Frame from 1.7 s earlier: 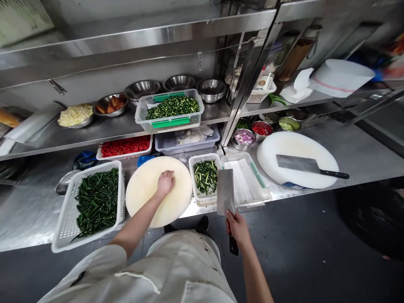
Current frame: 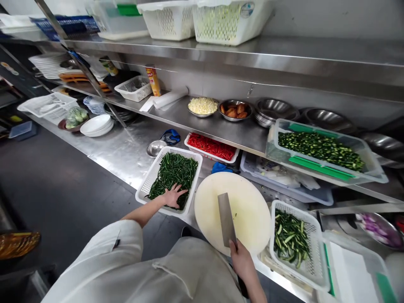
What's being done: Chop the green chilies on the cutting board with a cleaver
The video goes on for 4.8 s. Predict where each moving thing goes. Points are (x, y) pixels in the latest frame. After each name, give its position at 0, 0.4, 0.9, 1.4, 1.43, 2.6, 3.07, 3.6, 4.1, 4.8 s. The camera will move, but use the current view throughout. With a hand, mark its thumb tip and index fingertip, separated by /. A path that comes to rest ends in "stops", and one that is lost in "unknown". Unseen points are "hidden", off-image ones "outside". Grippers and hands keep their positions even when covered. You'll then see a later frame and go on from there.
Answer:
black-handled steel cleaver: (228, 226) (237, 233) (240, 235) (246, 219) (246, 220) (250, 246) (261, 250) (260, 261) (249, 254) (255, 259)
handful of whole green chilies: hidden hidden (169, 170) (223, 195) (224, 196) (219, 194) (215, 190) stops
left hand: (179, 209)/(187, 191) (176, 196)/(184, 184) (175, 175)/(175, 166) (227, 204)/(232, 193) (228, 205)/(233, 194) (222, 192)/(224, 188) (239, 209)/(240, 211) (243, 241)/(250, 244) (223, 217)/(228, 213) (237, 237)/(242, 239)
right hand: (230, 240)/(227, 241) (241, 248)/(240, 258) (247, 250)/(246, 259) (251, 232)/(250, 240) (252, 232)/(250, 240) (258, 266)/(257, 278) (269, 272)/(264, 276) (266, 279)/(261, 282) (259, 274)/(254, 279) (260, 276)/(256, 283)

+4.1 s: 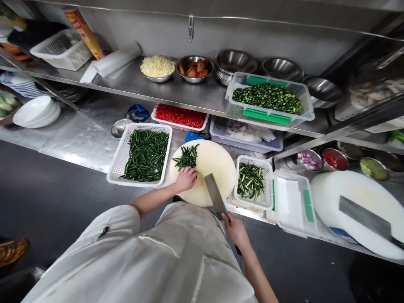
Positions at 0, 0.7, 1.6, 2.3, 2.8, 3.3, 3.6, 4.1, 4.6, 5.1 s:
black-handled steel cleaver: (218, 202) (223, 204) (219, 200) (215, 188) (218, 202) (217, 191) (217, 207) (219, 204) (216, 195) (216, 199)
left hand: (196, 180)/(201, 176) (209, 192)/(214, 193) (208, 193)/(212, 193) (204, 189)/(208, 189) (205, 194)/(210, 194) (205, 192)/(207, 191) (188, 177)/(189, 175) (207, 196)/(211, 195) (197, 181)/(198, 180) (204, 190)/(206, 189)
right hand: (224, 213)/(222, 218) (225, 214)/(223, 219) (223, 214)/(221, 218) (218, 200)/(216, 204) (224, 217)/(223, 223) (219, 204)/(217, 208) (224, 220)/(223, 228) (224, 219)/(224, 225) (219, 208)/(217, 213) (222, 214)/(221, 219)

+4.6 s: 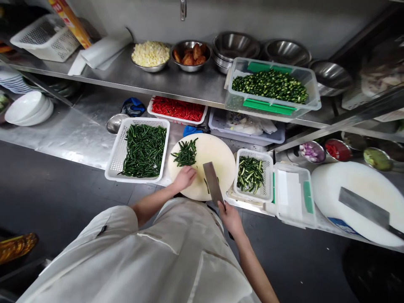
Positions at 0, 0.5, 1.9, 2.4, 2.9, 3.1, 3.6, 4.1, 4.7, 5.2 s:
black-handled steel cleaver: (215, 189) (215, 193) (214, 185) (213, 192) (212, 181) (211, 197) (215, 192) (213, 189) (214, 192) (212, 189)
left hand: (195, 176)/(197, 174) (202, 184)/(205, 183) (198, 176)/(201, 174) (204, 187)/(207, 186) (203, 184)/(205, 185) (187, 170)/(190, 167) (205, 189)/(209, 189) (198, 165)/(198, 162) (205, 187)/(208, 187) (193, 170)/(193, 167)
right hand: (218, 202)/(217, 206) (221, 208)/(220, 212) (217, 199)/(215, 203) (222, 209)/(221, 214) (216, 194)/(214, 198) (219, 208)/(217, 214) (222, 207)/(220, 211) (218, 201)/(216, 206) (221, 207)/(220, 211) (217, 201)/(215, 206)

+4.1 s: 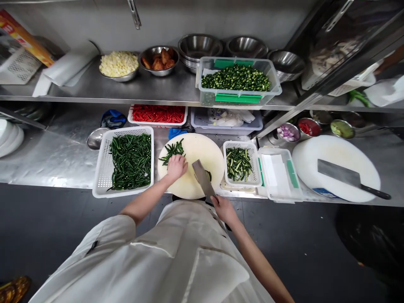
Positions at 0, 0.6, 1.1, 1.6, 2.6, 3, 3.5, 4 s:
black-handled steel cleaver: (206, 185) (207, 188) (205, 186) (209, 186) (205, 190) (201, 181) (208, 188) (213, 192)
left hand: (187, 165)/(187, 163) (198, 185)/(201, 184) (184, 171)/(184, 168) (179, 169)/(180, 166) (198, 191)/(201, 189) (197, 189)/(200, 188) (196, 185)/(197, 182) (200, 188)/(202, 186)
right hand: (212, 196)/(212, 202) (216, 201)/(216, 205) (211, 196)/(210, 202) (216, 199)/(216, 204) (214, 204)/(215, 211) (208, 192)/(207, 196) (218, 200)/(219, 204) (224, 204)/(226, 210)

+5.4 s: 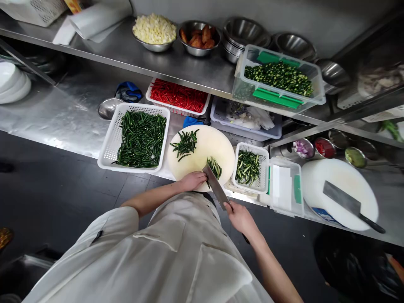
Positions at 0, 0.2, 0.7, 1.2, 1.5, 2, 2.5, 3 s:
black-handled steel cleaver: (218, 191) (211, 178) (210, 190) (216, 185) (210, 170) (221, 174) (200, 159) (201, 164)
large white basket of whole green chilies: (136, 138) (136, 138) (136, 138) (136, 138) (136, 138) (137, 140) (130, 143) (129, 125)
left hand: (205, 182)/(208, 181) (205, 181)/(208, 181) (182, 161)/(185, 159) (204, 178)/(207, 178) (204, 178)/(206, 177) (154, 137)/(151, 133) (109, 125)/(105, 117) (164, 131)/(166, 126)
right hand: (225, 203)/(224, 209) (217, 192)/(216, 195) (219, 200)/(220, 208) (220, 195)/(219, 200) (214, 183)/(212, 187) (226, 188)/(223, 188) (203, 172)/(201, 177) (200, 177)/(197, 179)

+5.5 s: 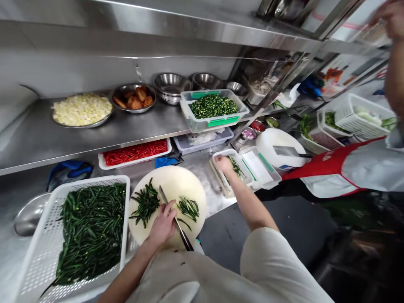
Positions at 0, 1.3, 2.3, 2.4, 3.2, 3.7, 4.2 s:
black-handled steel cleaver: (172, 215) (176, 211) (197, 216) (197, 221) (199, 227) (203, 226) (205, 226)
small white basket of sliced chilies: (231, 171) (214, 170) stops
left hand: (171, 220)/(177, 217) (173, 219)/(179, 209) (186, 224)/(187, 218) (186, 224)/(188, 220) (186, 227)/(190, 224) (176, 218)/(180, 213) (188, 225)/(189, 221)
right hand: (216, 159)/(220, 160) (180, 225)/(177, 223) (208, 228)/(206, 231) (209, 234)/(208, 236) (209, 241)/(210, 245) (214, 240)/(215, 246) (220, 237)/(222, 242)

